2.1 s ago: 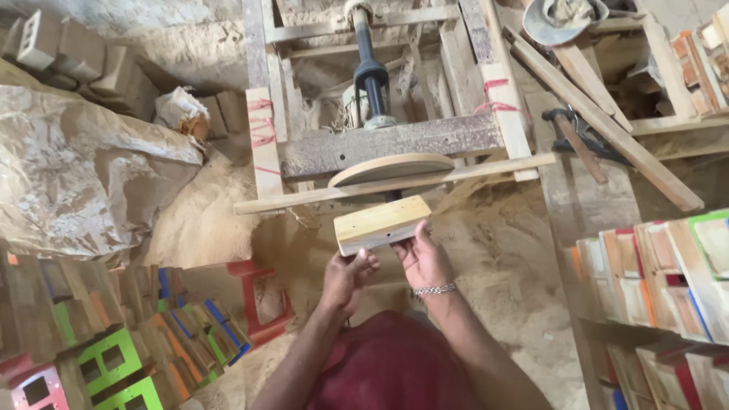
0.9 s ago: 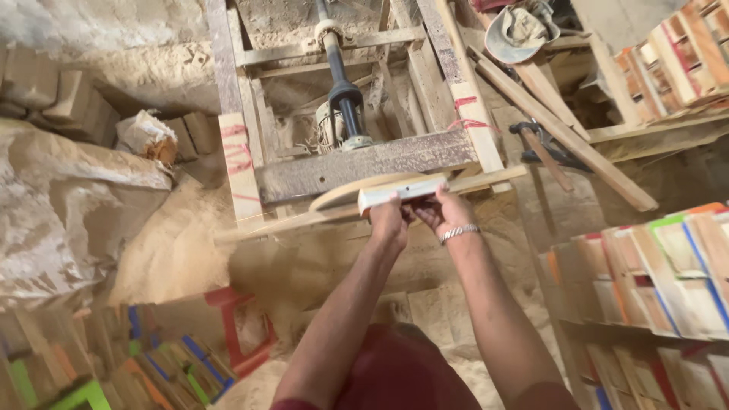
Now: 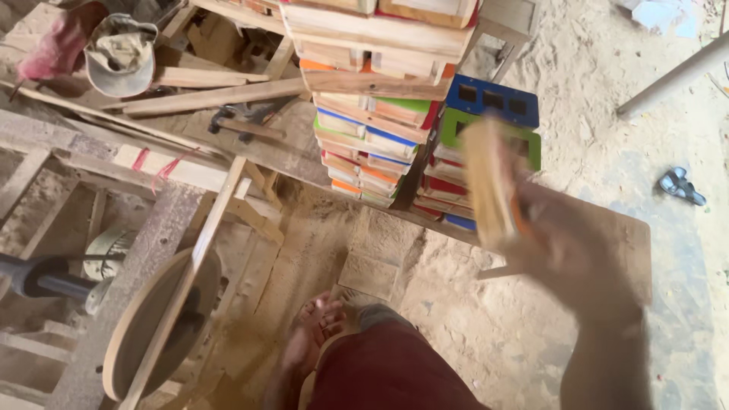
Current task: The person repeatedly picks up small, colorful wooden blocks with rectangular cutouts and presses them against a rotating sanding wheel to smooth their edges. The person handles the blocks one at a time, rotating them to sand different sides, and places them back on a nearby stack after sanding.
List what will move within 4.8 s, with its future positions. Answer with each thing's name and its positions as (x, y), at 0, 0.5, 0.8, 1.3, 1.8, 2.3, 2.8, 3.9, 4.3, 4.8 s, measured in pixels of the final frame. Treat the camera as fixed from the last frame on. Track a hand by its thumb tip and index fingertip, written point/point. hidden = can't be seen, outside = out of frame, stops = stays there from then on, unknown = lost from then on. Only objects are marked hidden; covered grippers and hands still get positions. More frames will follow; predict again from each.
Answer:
wooden block with orange face: (496, 182) (469, 112) hidden hidden hidden hidden hidden hidden hidden hidden
wooden block with red three-hole face: outside outside outside outside outside outside (208, 397) (228, 300) (283, 388) (236, 386)
left hand: (319, 301)/(328, 292) (272, 352)/(281, 353) (259, 408)/(277, 406) outside outside outside outside (232, 315)/(247, 312) (261, 407)/(258, 387) (220, 396)/(236, 381)
right hand: (509, 258)/(508, 200) (464, 168)/(472, 131) (358, 251)/(348, 207) outside outside outside (218, 356)/(228, 372) (217, 274)/(236, 285) (253, 368)/(249, 345) (217, 371)/(231, 375)

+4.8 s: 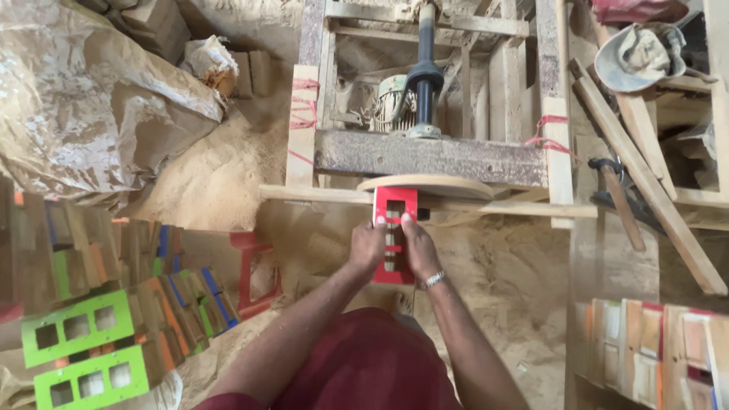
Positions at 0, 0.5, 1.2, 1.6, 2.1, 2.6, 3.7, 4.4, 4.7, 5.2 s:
wooden block with red three-hole face: (394, 233) (443, 217) (383, 237) (379, 206) (426, 193) (490, 240) (448, 228) (438, 281) (423, 234) (413, 240)
left hand: (384, 220)/(391, 228) (436, 204)/(437, 216) (359, 238)/(362, 228) (357, 211)/(360, 202) (408, 201)/(405, 195) (456, 250)/(446, 243) (435, 216)/(436, 223) (407, 258)/(419, 253) (392, 218)/(400, 214) (394, 209)/(402, 216)
right hand: (408, 216)/(395, 222) (458, 202)/(442, 212) (427, 238)/(409, 246) (423, 205)/(409, 226) (470, 192)/(458, 215) (530, 239)/(522, 230) (462, 213)/(446, 222) (466, 264)/(455, 261) (462, 230)/(443, 229) (447, 254)/(425, 255)

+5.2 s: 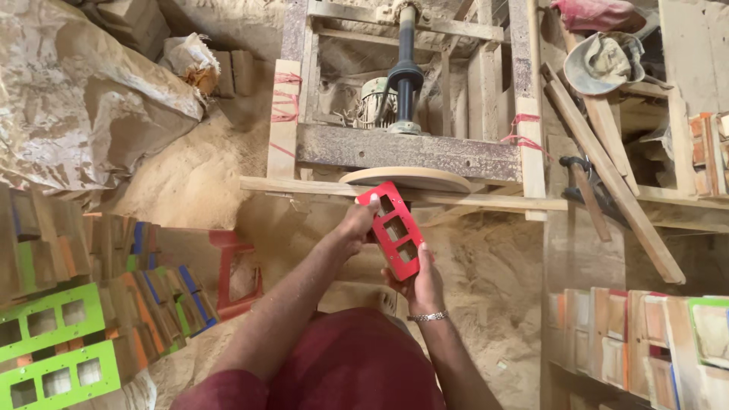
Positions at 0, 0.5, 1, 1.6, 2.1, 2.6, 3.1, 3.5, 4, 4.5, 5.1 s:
wooden block with red three-hole face: (394, 230) (398, 230) (386, 270) (378, 225) (411, 260) (419, 224) (397, 267) (392, 237) (379, 225) (412, 255) (406, 196)
left hand: (376, 200)/(385, 208) (380, 195)/(387, 204) (388, 256)/(388, 253) (345, 229)/(359, 230) (380, 252)/(382, 238) (391, 207)/(407, 210) (407, 238)/(406, 235) (371, 248)/(384, 248) (356, 221)/(363, 228) (380, 281)/(357, 247) (387, 192)/(393, 193)
right hand: (427, 244)/(406, 246) (434, 242)/(416, 241) (418, 239)/(406, 240) (412, 204)/(408, 209) (451, 252)/(437, 250) (455, 219)/(445, 222) (429, 250)/(419, 245) (419, 207)/(410, 218) (420, 218)/(405, 221) (460, 267)/(437, 248) (441, 202)/(429, 201)

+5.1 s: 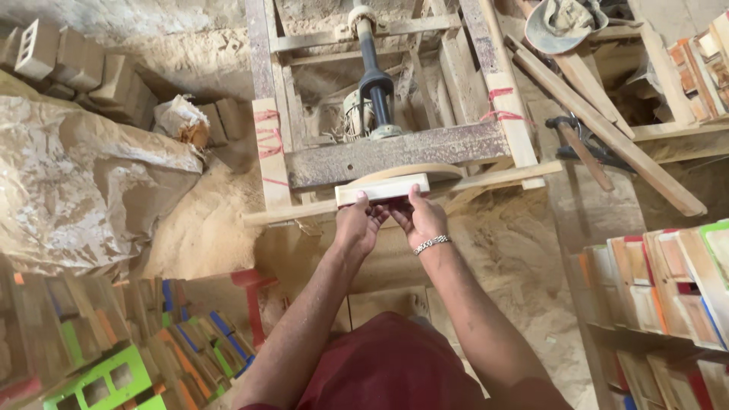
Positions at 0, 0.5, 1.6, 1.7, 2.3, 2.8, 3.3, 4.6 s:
wooden block with red three-hole face: (382, 191) (398, 168) (655, 368) (642, 387) outside outside stops
wooden block with green three-hole face: (149, 405) (149, 405) (149, 405) (149, 405) (149, 405) (149, 405) (149, 405) (361, 277)
left hand: (361, 193)/(368, 192) (381, 180)/(389, 183) (547, 341)/(554, 336) (547, 354)/(547, 354) (524, 333)/(518, 333) (433, 306)/(431, 311) (171, 408)/(157, 406) (337, 306)/(335, 303)
right hand: (414, 187)/(403, 189) (430, 172)/(423, 176) (601, 385)/(618, 348) (595, 403)/(615, 376) outside outside (359, 365)/(358, 335) (393, 294)/(384, 291)

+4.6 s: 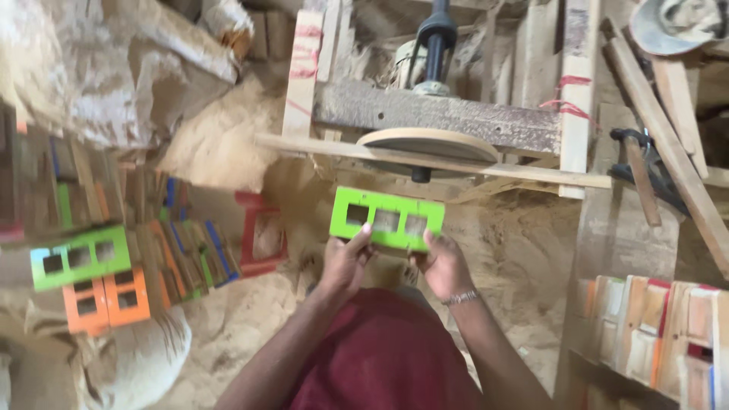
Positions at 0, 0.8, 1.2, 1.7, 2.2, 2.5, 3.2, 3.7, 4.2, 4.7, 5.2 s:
wooden block with green three-hole face: (386, 220) (439, 155) (515, 167) (416, 219) (414, 167) (452, 160) (361, 150) (405, 133) (450, 196) (378, 168) (428, 151)
left hand: (367, 225)/(366, 223) (419, 166)/(421, 159) (474, 168)/(470, 165) (401, 212)/(406, 213) (402, 165)/(403, 178) (446, 164)/(436, 173) (350, 168)/(347, 158) (394, 160)/(383, 147) (419, 221)/(420, 215) (369, 157)/(378, 173) (424, 154)/(425, 167)
right hand: (425, 230)/(415, 227) (468, 171)/(465, 176) (536, 170)/(514, 182) (434, 205)/(430, 208) (424, 167)/(412, 182) (469, 161)/(455, 172) (409, 163)/(389, 183) (451, 150)/(436, 167) (485, 205)/(495, 196) (395, 159)/(385, 173) (447, 149)/(434, 162)

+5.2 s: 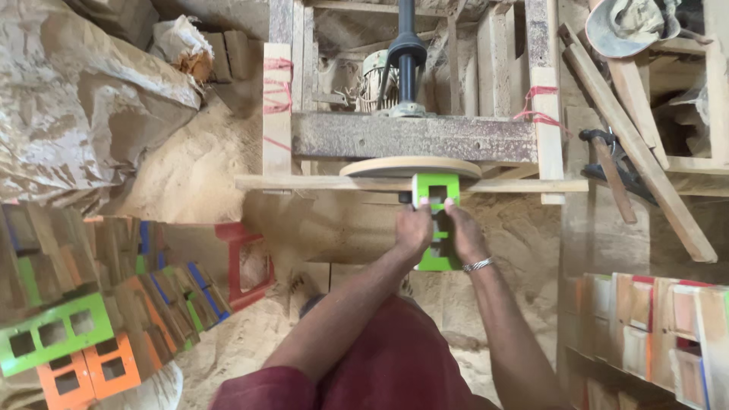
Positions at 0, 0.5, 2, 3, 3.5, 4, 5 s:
wooden block with green three-hole face: (437, 221) (422, 262) (391, 241) (420, 231) (394, 267) (392, 255) (412, 292)
left hand: (425, 202)/(426, 213) (400, 257)/(408, 249) (367, 250)/(385, 254) (392, 222)/(407, 218) (392, 244)/(396, 236) (371, 270)/(387, 271) (386, 329)/(373, 307)
right hand: (450, 199)/(437, 210) (467, 250)/(450, 245) (415, 204)/(411, 222) (450, 219)/(444, 222) (424, 279)/(404, 280) (420, 214)/(412, 228) (467, 296)/(437, 271)

